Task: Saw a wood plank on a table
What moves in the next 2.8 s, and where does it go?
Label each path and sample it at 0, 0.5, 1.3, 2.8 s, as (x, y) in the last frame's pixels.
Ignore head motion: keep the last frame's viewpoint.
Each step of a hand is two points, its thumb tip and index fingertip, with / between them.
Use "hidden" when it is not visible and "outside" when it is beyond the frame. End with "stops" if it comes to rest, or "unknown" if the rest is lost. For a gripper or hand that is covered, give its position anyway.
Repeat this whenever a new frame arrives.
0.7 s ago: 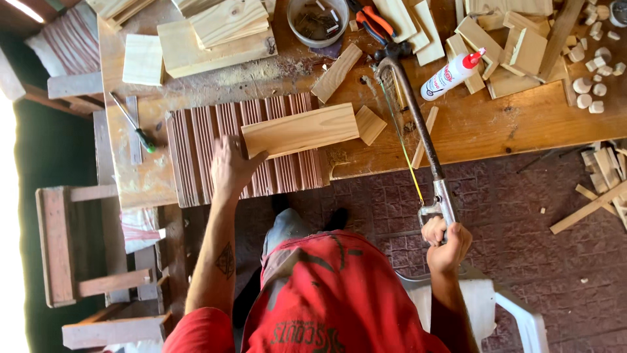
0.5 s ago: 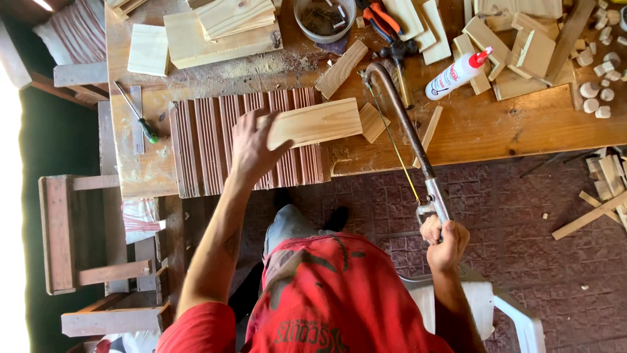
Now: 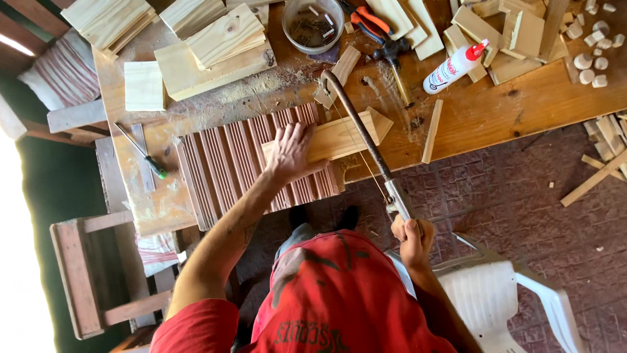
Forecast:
long light wood plank: (319, 141) (326, 137) (332, 134) (327, 136)
left hand: (324, 165)/(314, 126) (330, 162)/(324, 122) (337, 163)/(325, 124) (335, 162)/(324, 124)
right hand: (408, 218)/(405, 243) (387, 223)/(382, 245) (389, 223)/(384, 242) (390, 230)/(382, 238)

